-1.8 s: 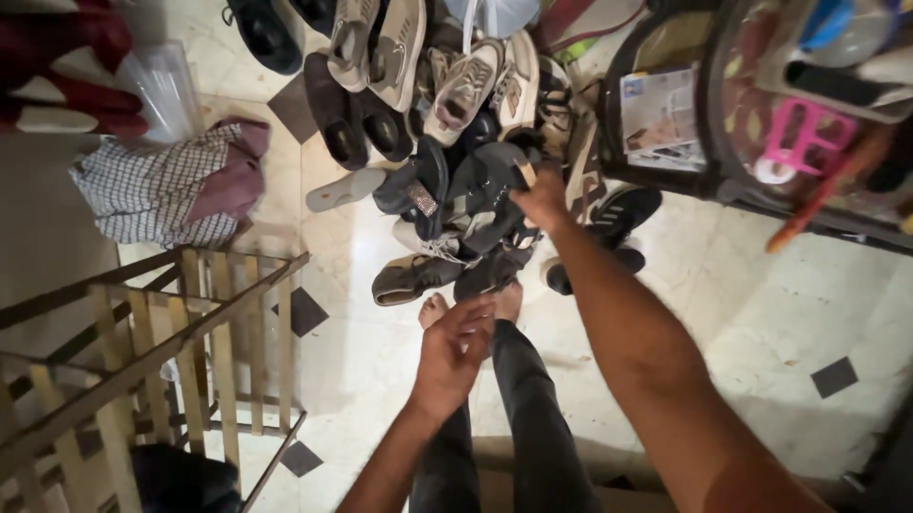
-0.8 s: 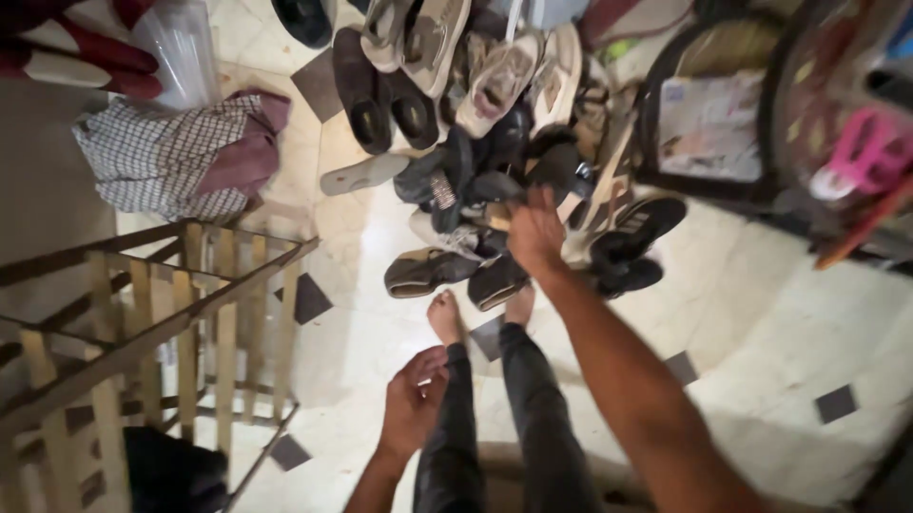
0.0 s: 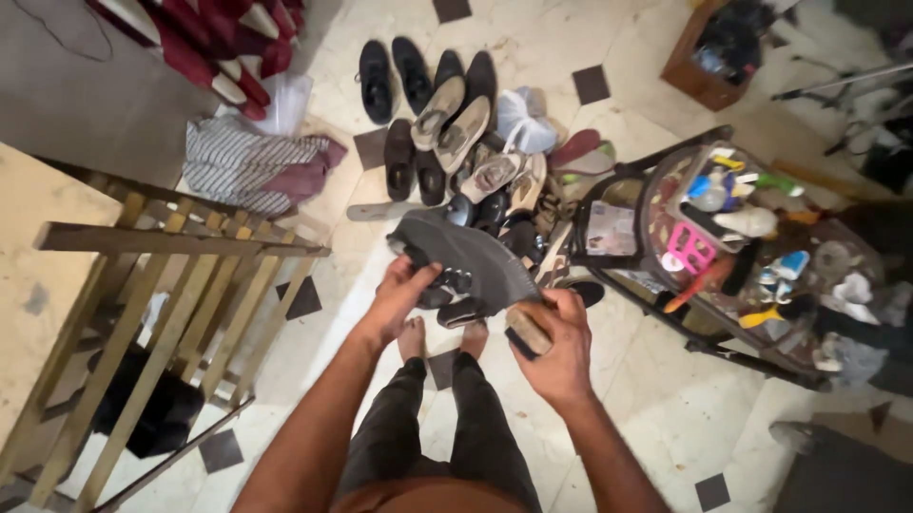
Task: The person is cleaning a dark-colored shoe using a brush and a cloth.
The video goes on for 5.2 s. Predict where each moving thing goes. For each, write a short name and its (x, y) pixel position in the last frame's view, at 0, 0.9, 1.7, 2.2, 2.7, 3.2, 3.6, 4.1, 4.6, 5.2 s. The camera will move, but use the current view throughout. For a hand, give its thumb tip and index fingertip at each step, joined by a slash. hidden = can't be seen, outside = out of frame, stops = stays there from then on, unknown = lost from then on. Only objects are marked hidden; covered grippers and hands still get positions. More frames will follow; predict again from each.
wooden shoe brush with black bristles: (529, 329) (568, 344) (621, 273) (475, 294) (419, 304) (501, 236) (370, 356) (423, 328) (384, 341) (393, 344)
dark grey lace-up sneaker: (464, 264) (441, 294) (457, 251) (404, 291) (401, 289) (420, 293) (431, 278) (404, 292) (381, 288) (410, 280)
left hand: (436, 265)/(438, 262) (363, 293)/(384, 293) (450, 280)/(471, 267) (445, 301)/(461, 295) (440, 311)/(456, 289) (447, 336)/(459, 313) (468, 326)/(480, 298) (490, 309)/(504, 286) (466, 284)/(466, 260) (497, 292)/(503, 285)
right hand: (513, 332)/(517, 306) (532, 341)/(545, 327) (645, 238)/(609, 240) (477, 295)/(534, 221) (430, 338)/(438, 259) (482, 275)/(487, 220) (404, 375)/(372, 341) (435, 347)/(408, 314) (407, 374)/(362, 326) (408, 375)/(370, 332)

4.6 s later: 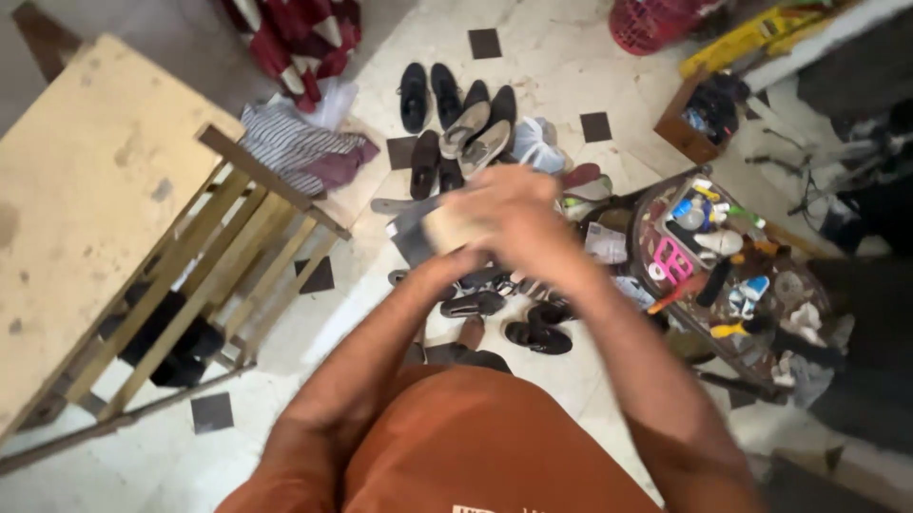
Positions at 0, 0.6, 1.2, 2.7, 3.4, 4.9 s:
wooden shoe brush with black bristles: (459, 224) (464, 230) (407, 252) (664, 123) (525, 179) (574, 197)
dark grey lace-up sneaker: (431, 228) (450, 233) (503, 211) (526, 171) (500, 178) (488, 195)
left hand: (501, 234)/(502, 218) (520, 254)/(525, 251) (503, 222)/(507, 212) (508, 202)/(521, 190) (510, 176)/(530, 169) (495, 204)/(511, 205)
right hand: (471, 254)/(447, 208) (468, 258)/(449, 217) (440, 258)/(429, 210) (654, 131)/(678, 103) (530, 190)/(564, 120) (548, 214)/(569, 174)

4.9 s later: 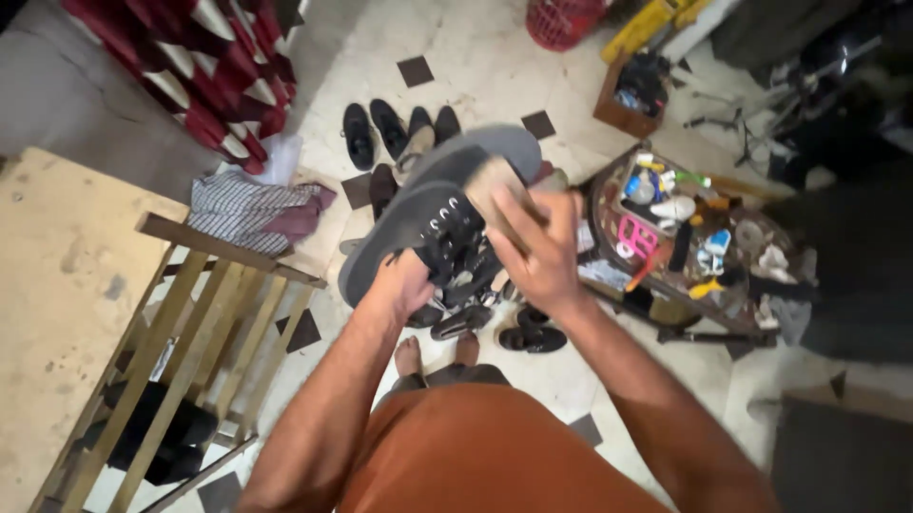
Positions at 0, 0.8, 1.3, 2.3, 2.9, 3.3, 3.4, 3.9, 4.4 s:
wooden shoe brush with black bristles: (505, 201) (467, 195) (440, 242) (432, 231) (505, 168) (427, 205) (461, 177) (544, 162) (609, 148)
dark grey lace-up sneaker: (435, 214) (429, 212) (419, 220) (437, 212) (423, 240) (413, 255) (419, 252) (432, 246) (468, 204)
left hand: (444, 220)/(460, 217) (448, 225)/(463, 219) (435, 256)/(453, 238) (462, 262)/(470, 241) (450, 263)/(454, 238) (458, 271)/(460, 247) (459, 269)/(464, 249) (459, 273)/(462, 254) (439, 222)/(449, 210)
right hand: (487, 223)/(494, 182) (472, 233)/(469, 161) (473, 240)/(445, 195) (490, 225)/(455, 184) (525, 196)/(524, 134) (483, 208)/(454, 161) (484, 195)/(455, 156) (532, 190)/(513, 140) (591, 166)/(603, 121)

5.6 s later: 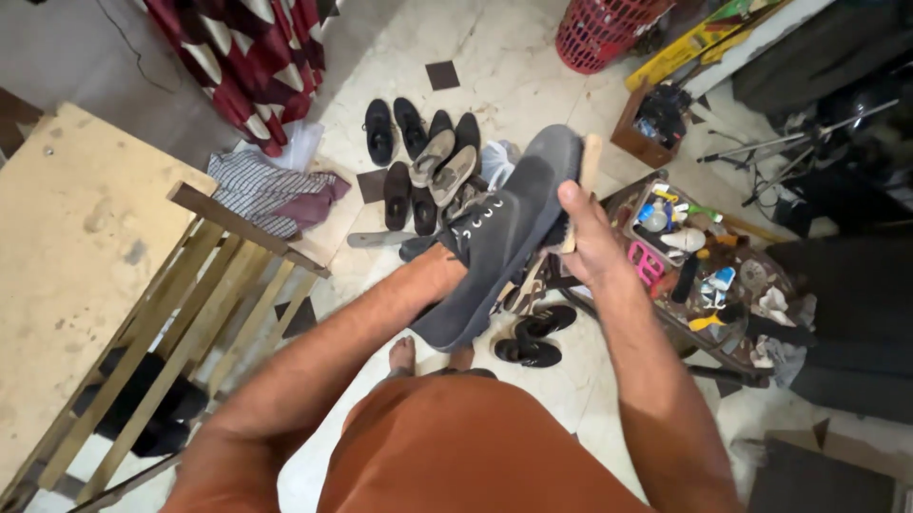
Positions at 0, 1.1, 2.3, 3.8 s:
wooden shoe brush with black bristles: (581, 190) (562, 146) (441, 289) (509, 205)
dark grey lace-up sneaker: (499, 235) (492, 205) (512, 214) (477, 254)
left hand: (482, 232)/(499, 221) (491, 253)/(499, 242) (438, 308)/(446, 290) (508, 242)/(522, 229)
right hand: (575, 188)/(541, 174) (527, 190)/(543, 146) (491, 289)/(450, 254) (532, 235)/(518, 206)

